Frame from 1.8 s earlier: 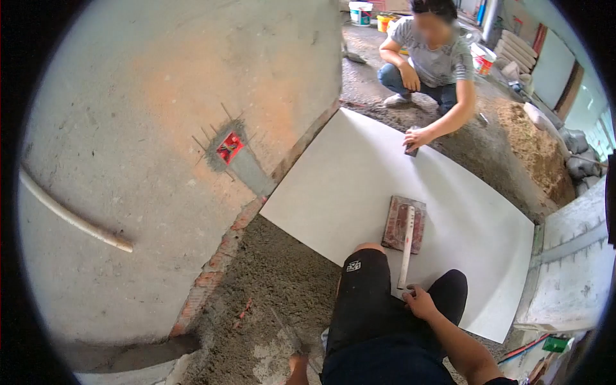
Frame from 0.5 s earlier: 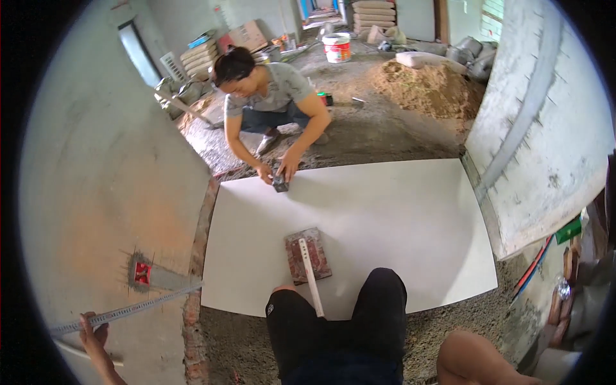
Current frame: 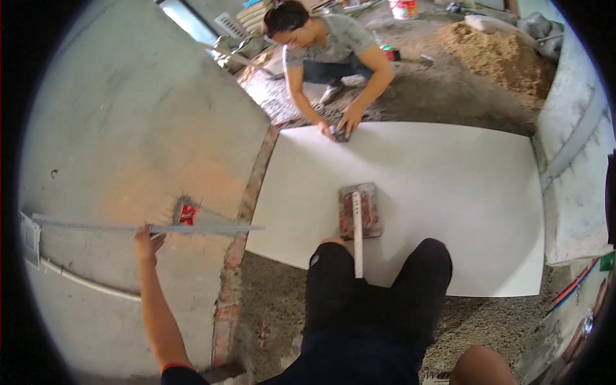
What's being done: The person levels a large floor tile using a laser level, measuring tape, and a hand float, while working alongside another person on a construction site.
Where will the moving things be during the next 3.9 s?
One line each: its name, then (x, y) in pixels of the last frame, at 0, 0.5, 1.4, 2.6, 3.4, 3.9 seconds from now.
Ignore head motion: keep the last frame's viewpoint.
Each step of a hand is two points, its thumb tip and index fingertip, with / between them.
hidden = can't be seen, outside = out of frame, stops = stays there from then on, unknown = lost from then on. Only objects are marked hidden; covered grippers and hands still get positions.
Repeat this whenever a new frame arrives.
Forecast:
white measuring tape strip: (140, 228) (135, 200) hidden hidden hidden hidden
left hand: (141, 223)/(149, 227) (137, 192)/(146, 198) (584, 214)/(558, 158) (360, 210)/(344, 198) (357, 210)/(341, 197) (361, 204)/(347, 191)

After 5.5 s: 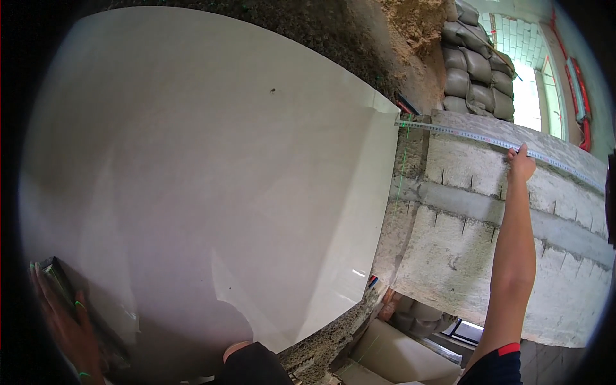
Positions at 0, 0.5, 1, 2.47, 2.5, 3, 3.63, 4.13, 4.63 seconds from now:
white measuring tape strip: (520, 149) (503, 140) (580, 209) hidden hidden hidden hidden hidden hidden
right hand: (523, 142)/(519, 150) (519, 137)/(512, 144) (594, 212)/(583, 200) (159, 284)/(184, 266) (158, 284)/(183, 266) (154, 253)/(181, 230) (159, 253)/(183, 230) (152, 259)/(180, 233) (155, 257)/(183, 233)

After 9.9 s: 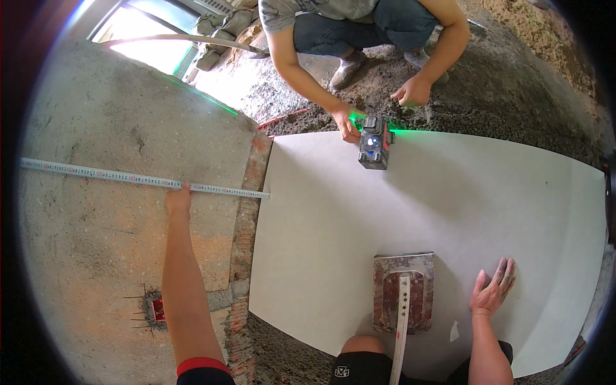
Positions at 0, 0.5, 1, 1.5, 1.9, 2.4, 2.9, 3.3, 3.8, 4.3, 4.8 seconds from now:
white measuring tape strip: (142, 179) (143, 179) (143, 179) (143, 178) (143, 179) (149, 141) (162, 120) (158, 133) (159, 136) (154, 166) (139, 310)
left hand: (186, 183)/(185, 188) (186, 183)/(185, 189) (185, 183)/(184, 190) (186, 182)/(185, 190) (185, 182)/(184, 189) (190, 145)/(195, 152) (196, 129)/(200, 136) (190, 140)/(193, 148) (193, 143)/(195, 150) (181, 171)/(185, 178) (172, 306)/(179, 312)

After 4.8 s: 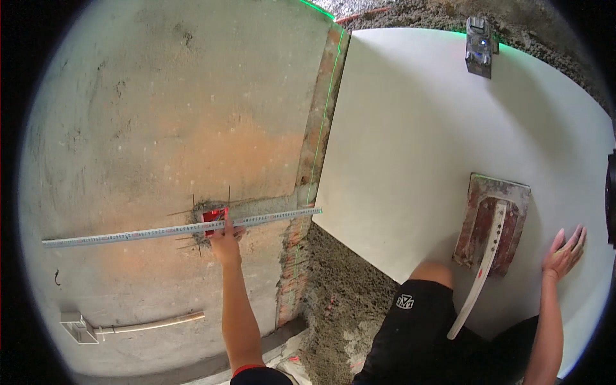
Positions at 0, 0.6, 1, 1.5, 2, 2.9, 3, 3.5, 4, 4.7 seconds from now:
white measuring tape strip: (188, 228) (196, 230) (197, 230) (197, 228) (199, 229) (198, 227) (198, 228) (210, 221) (163, 249) hidden
left hand: (227, 219)/(234, 225) (231, 220)/(237, 225) (231, 220)/(239, 225) (232, 220)/(237, 224) (231, 219)/(236, 223) (230, 219)/(233, 221) (229, 219)/(233, 221) (229, 222)/(225, 222) (260, 282)/(262, 278) outside

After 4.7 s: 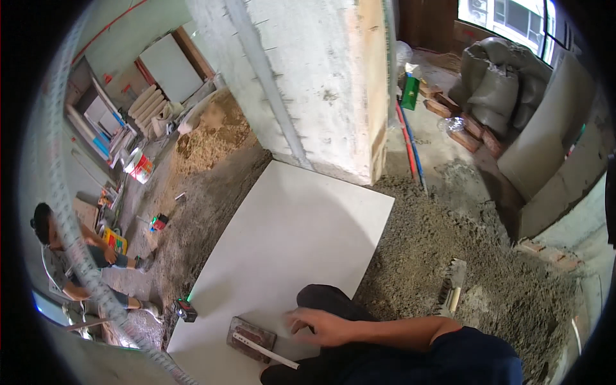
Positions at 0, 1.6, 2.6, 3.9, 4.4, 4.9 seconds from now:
red hand float with white handle: (252, 341) (268, 327) (257, 169) (254, 180) (319, 194) (343, 220)
white measuring tape strip: (65, 221) (496, 240) stops
left hand: outside outside/(246, 382) (271, 291)/(255, 302) (266, 296)/(249, 305) (263, 294)/(247, 303) (271, 291)/(255, 300)
right hand: (301, 335)/(290, 316) (280, 345)/(288, 344) (294, 192)/(306, 200) (288, 188)/(300, 200) (349, 230)/(361, 239) (369, 241)/(377, 250)

